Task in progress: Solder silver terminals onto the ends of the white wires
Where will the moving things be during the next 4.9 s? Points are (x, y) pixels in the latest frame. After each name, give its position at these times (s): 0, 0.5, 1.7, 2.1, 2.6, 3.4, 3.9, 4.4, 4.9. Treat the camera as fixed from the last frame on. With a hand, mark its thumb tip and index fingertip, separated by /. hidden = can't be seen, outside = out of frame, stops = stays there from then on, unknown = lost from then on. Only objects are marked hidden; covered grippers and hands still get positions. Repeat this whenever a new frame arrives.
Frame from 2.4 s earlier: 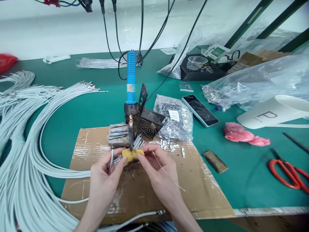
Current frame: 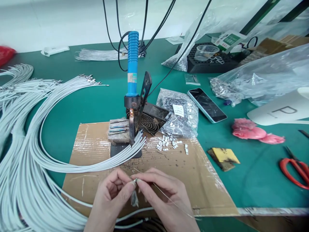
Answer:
thin solder wire: (164, 194) (167, 194) (157, 199) (138, 170) (152, 176) (179, 188) (176, 183) (171, 190) (166, 195)
white wire: (81, 203) (80, 205) (78, 204) (81, 204) (79, 203) (83, 197) (85, 196) stops
small silver terminal: hidden hidden hidden hidden hidden (146, 169) (145, 176) (140, 177) (144, 178)
left hand: (136, 178)/(130, 190) (140, 187)/(131, 198) (135, 174)/(131, 180) (141, 188)/(135, 190) (131, 170)/(125, 171) (137, 173)/(132, 178) (138, 174)/(134, 179) (135, 172)/(133, 179) (138, 171)/(133, 180)
right hand: (137, 179)/(129, 180) (139, 188)/(135, 191) (139, 183)/(130, 183) (140, 177)/(143, 194) (191, 146)/(192, 152) (145, 164)/(144, 168) (143, 171)/(141, 173) (141, 178)/(138, 178) (147, 179)/(143, 178)

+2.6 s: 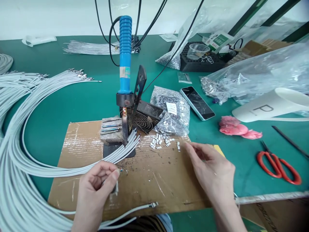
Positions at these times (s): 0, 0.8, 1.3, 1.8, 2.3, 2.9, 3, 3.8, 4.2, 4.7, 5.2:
thin solder wire: (145, 176) (171, 187) (169, 182) (164, 190) (159, 195) (172, 187) (170, 185) (168, 188) (149, 166) (151, 168) (148, 171)
white wire: (65, 213) (71, 205) (73, 204) (74, 203) (75, 204) (75, 203) (75, 203) (79, 202) (76, 202) (75, 195) (74, 190)
small silver terminal: hidden (139, 169) (138, 176) (133, 178) (137, 179) (142, 180) (141, 184) (139, 185) (136, 168) (132, 157) (128, 151)
left hand: (124, 171)/(117, 172) (130, 174)/(125, 179) (131, 175)/(127, 181) (128, 172)/(125, 180) (131, 172)/(126, 181) (135, 182)/(130, 189) (135, 184)/(131, 191) (137, 183)/(132, 190) (130, 170)/(127, 174) (125, 160)/(123, 164) (123, 153)/(122, 157)
right hand: (183, 143)/(183, 148) (139, 164)/(137, 168) (136, 172)/(134, 174) (134, 179)/(131, 179) (140, 179)/(135, 180) (141, 174)/(141, 178) (138, 177)/(138, 180) (137, 178)/(135, 180) (156, 165)/(147, 155) (145, 160)/(144, 168) (138, 159)/(141, 167)

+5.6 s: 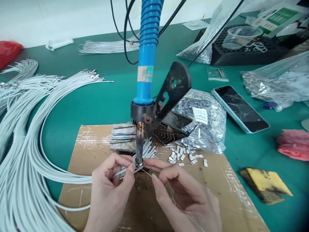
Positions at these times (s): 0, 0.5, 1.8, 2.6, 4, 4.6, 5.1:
thin solder wire: (172, 198) (173, 198) (173, 199) (174, 201) (178, 205) (180, 208) (180, 209)
right hand: (153, 175)/(158, 191) (154, 173)/(160, 190) (152, 172)/(156, 189) (151, 172)/(155, 188) (149, 173)/(152, 185) stops

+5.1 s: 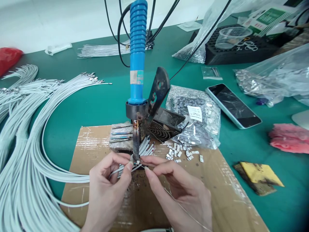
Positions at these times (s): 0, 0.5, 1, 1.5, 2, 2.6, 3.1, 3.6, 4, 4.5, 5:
thin solder wire: (175, 200) (175, 200) (175, 200) (174, 200) (174, 202) (174, 202) (173, 203) (190, 215) (200, 192) (210, 171) (263, 227)
white wire: (77, 206) (77, 206) (77, 207) (77, 207) (76, 207) (79, 207) (77, 208) (72, 224) outside outside outside
white wire: hidden hidden hidden hidden hidden hidden hidden hidden hidden (55, 184) (80, 226)
small silver terminal: (138, 162) (138, 162) (138, 163) (138, 163) (137, 164) (139, 163) (139, 163) (140, 176) outside outside outside
left hand: (131, 163)/(132, 169) (132, 163)/(132, 168) (131, 164)/(131, 169) (132, 164)/(132, 169) (132, 164)/(132, 169) (132, 164)/(133, 169) (131, 164)/(132, 169) (132, 170)/(130, 177) (143, 221)/(151, 229) (88, 186)/(91, 186) outside
right hand: (146, 170)/(148, 179) (146, 171)/(148, 179) (147, 172)/(147, 180) (146, 170)/(146, 178) (145, 171)/(145, 178) (146, 171)/(145, 178) (145, 171)/(145, 177) (208, 165)/(192, 168) (241, 173)/(204, 167) (236, 177)/(208, 182) (192, 161)/(192, 164)

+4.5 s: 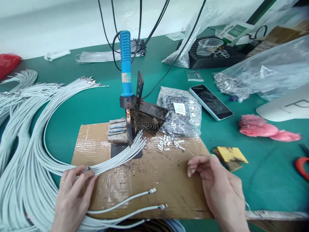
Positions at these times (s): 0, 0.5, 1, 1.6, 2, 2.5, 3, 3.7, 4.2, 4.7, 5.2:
thin solder wire: (191, 153) (229, 190) (197, 195) (174, 197) (174, 193) (179, 201) (169, 198) (179, 193) (169, 196) (186, 187) (179, 189)
white wire: (60, 173) (85, 203) (85, 200) (86, 201) (87, 201) (88, 202) (85, 200) (87, 197) (88, 197) (86, 198) (88, 195)
small silver terminal: hidden (178, 148) (164, 166) hidden hidden hidden hidden (145, 178) (151, 175) (156, 173) (146, 178)
left hand: (89, 175)/(92, 174) (151, 208)/(149, 213) (139, 172)/(138, 179) (142, 176)/(136, 189) (145, 182)/(137, 192) (148, 183)/(138, 197) (143, 181)/(137, 181) (140, 179)/(137, 180) (144, 179)/(136, 181) (141, 176)/(134, 181) (140, 175)/(136, 179)
right hand: (208, 154)/(190, 163) (178, 147)/(179, 151) (165, 166)/(163, 170) (142, 179)/(136, 181) (141, 182)/(141, 188) (144, 187)/(144, 195) (141, 184)/(134, 179) (144, 175)/(141, 176) (144, 178)/(139, 183) (156, 166)/(154, 169) (144, 171)/(141, 174)

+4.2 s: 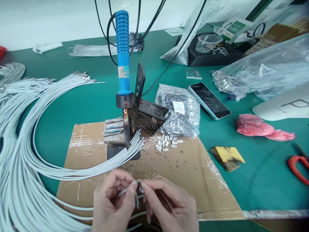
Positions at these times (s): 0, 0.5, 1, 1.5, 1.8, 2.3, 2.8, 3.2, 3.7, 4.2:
thin solder wire: (169, 203) (187, 193) (180, 196) (172, 196) (157, 184) (184, 194) (183, 199) (181, 197) (165, 179) (154, 166)
white wire: (80, 208) (78, 210) (80, 205) (82, 204) (82, 205) (83, 205) (84, 204) (84, 204) (84, 203) (81, 200)
small silver terminal: (150, 180) (155, 177) (145, 184) (142, 186) (145, 184) (149, 180) (145, 182) (145, 182) (147, 176) (137, 162)
left hand: (142, 184)/(133, 186) (138, 181)/(132, 186) (138, 180)/(133, 184) (135, 176)/(133, 185) (142, 177)/(133, 185) (142, 182)/(138, 187) (140, 182)/(139, 189) (141, 182)/(140, 187) (141, 179)/(138, 181) (132, 165)/(129, 169)
right hand: (142, 183)/(137, 189) (155, 170)/(153, 173) (142, 176)/(139, 178) (142, 178)/(138, 184) (151, 188)/(140, 183) (149, 174)/(148, 180) (145, 177)/(141, 179) (146, 180)/(140, 178) (163, 170)/(148, 160) (163, 165)/(163, 181)

